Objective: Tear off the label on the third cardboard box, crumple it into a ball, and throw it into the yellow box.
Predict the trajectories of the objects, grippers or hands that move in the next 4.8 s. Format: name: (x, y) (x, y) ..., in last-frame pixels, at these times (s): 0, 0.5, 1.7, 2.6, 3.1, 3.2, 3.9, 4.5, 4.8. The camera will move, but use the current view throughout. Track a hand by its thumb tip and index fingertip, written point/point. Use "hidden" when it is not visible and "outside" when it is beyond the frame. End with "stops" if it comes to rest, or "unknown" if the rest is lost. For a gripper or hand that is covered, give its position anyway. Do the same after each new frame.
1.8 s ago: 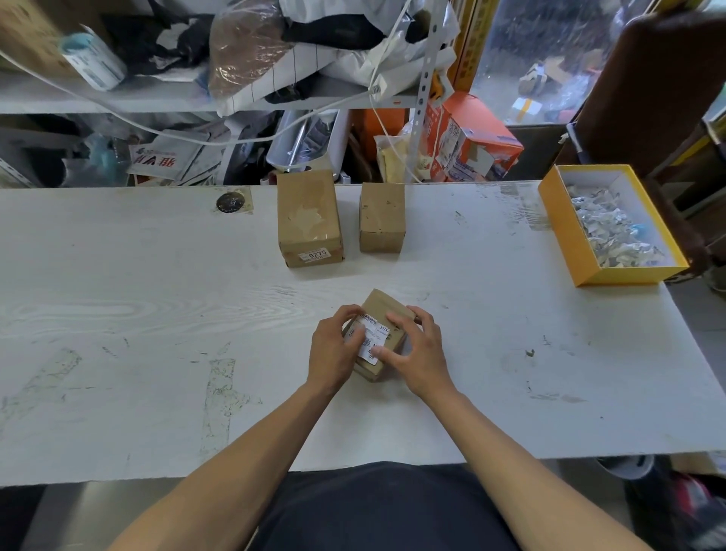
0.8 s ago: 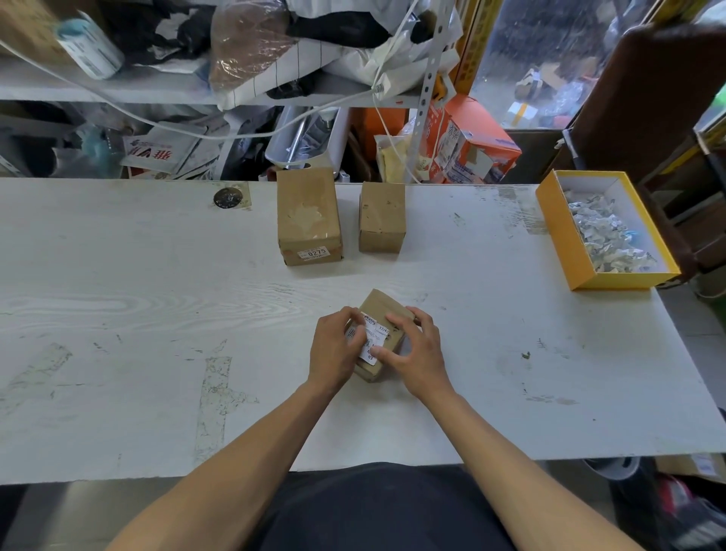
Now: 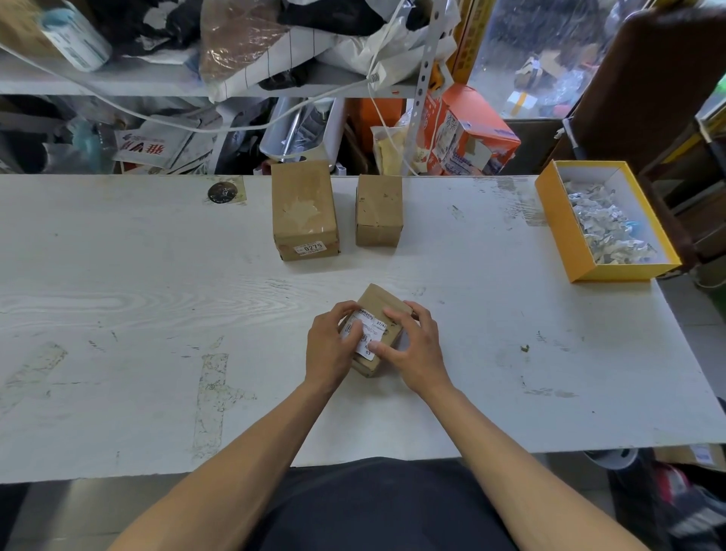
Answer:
right hand: (370, 343)/(384, 310) (370, 344)/(382, 310) (370, 344)/(381, 308) (379, 340)/(387, 302) stops

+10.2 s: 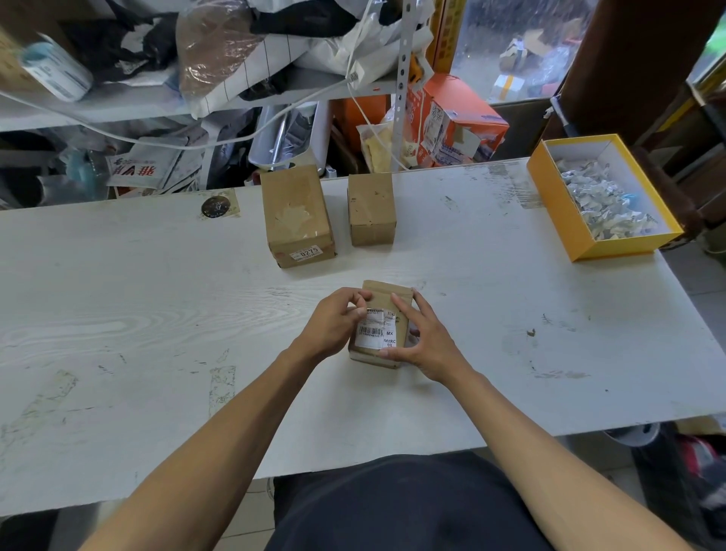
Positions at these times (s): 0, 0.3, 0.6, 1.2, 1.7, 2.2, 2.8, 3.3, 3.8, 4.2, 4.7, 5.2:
small brown cardboard box: (381, 323) (381, 322) (381, 322) (381, 323) (381, 323) (382, 322) (382, 322) (381, 324) (382, 324) (378, 325) (373, 325) (368, 333)
white barcode label: (377, 329) (376, 329) (376, 329) (376, 329) (376, 329) (376, 328) (377, 328) (375, 323) (354, 290) (334, 296) (318, 299) (344, 265)
left hand: (360, 310)/(363, 313) (360, 310)/(361, 313) (360, 308)/(362, 313) (359, 308)/(362, 313) (358, 308)/(362, 314) (361, 308)/(362, 313) (360, 307)/(361, 312) (358, 299)/(357, 310) (337, 282)/(335, 285) (321, 300)/(312, 296) (324, 318)/(312, 301) (378, 379)/(350, 285)
right hand: (379, 352)/(392, 293) (378, 352)/(391, 293) (378, 352)/(392, 294) (377, 352)/(391, 293) (378, 352)/(391, 293) (378, 352)/(391, 293) (378, 351)/(391, 293) (379, 355)/(390, 294) (379, 355)/(390, 294) (378, 356)/(386, 295) (372, 357)/(378, 295) (366, 371)/(376, 289)

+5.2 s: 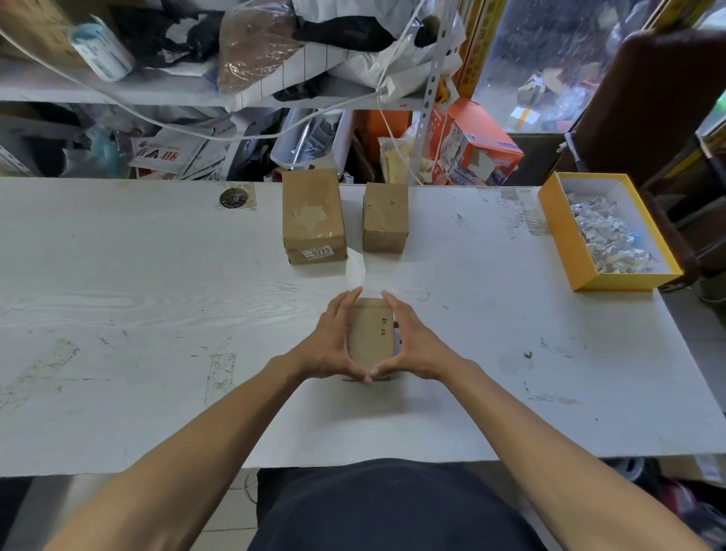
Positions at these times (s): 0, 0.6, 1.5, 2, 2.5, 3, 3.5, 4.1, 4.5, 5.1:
small brown cardboard box: (371, 336) (368, 334) (371, 345) (375, 355) stops
white barcode label: (356, 267) (339, 256) (367, 296) (366, 297) (349, 296) (370, 296) (368, 301) (379, 301) (386, 306) (416, 300)
left hand: (377, 381)/(360, 287) (367, 358)/(341, 274) (371, 333)/(357, 294) (358, 311)/(353, 289) (338, 292)/(346, 278) (371, 310)/(368, 301) (366, 321)/(363, 295) (375, 311)/(370, 308) (383, 315)/(380, 310) (408, 299)/(413, 316)
right hand: (367, 372)/(383, 294) (370, 370)/(382, 293) (372, 317)/(379, 304) (374, 305)/(383, 288) (373, 295)/(374, 303) (376, 296)/(387, 307) (367, 323)/(370, 312) (387, 296)/(392, 306) (383, 312)/(395, 317) (422, 296)/(430, 311)

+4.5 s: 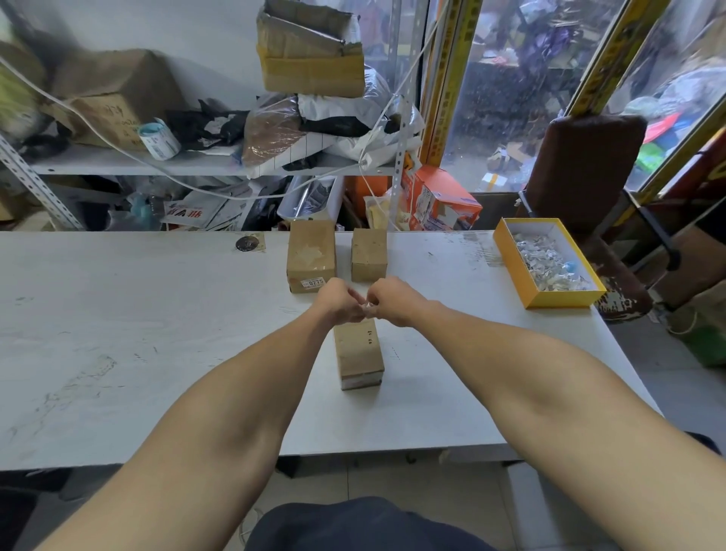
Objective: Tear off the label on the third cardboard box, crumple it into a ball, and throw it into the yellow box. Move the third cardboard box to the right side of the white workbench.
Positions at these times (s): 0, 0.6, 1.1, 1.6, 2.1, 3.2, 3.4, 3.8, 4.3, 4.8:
small brown cardboard box: (358, 353) (358, 353) (358, 353) (358, 353) (358, 353) (358, 353) (358, 353) (358, 353) (359, 352) (380, 298)
white barcode label: (366, 307) (388, 301) (424, 304) (462, 279) (541, 249) hidden hidden hidden hidden hidden
left hand: (364, 314)/(362, 311) (383, 302)/(387, 313) (422, 307)/(419, 308) (457, 276)/(457, 282) (540, 247)/(534, 254) (563, 236)/(549, 216) (537, 247)/(520, 225) (393, 328)/(369, 297) (357, 391)/(340, 333) (372, 318)/(372, 277)
right hand: (364, 311)/(373, 315) (392, 297)/(398, 308) (427, 303)/(431, 311) (465, 283)/(467, 287) (540, 250)/(538, 257) (579, 226)/(569, 220) (556, 237)/(543, 229) (432, 300)/(418, 282) (378, 377)/(368, 335) (387, 317)/(387, 279)

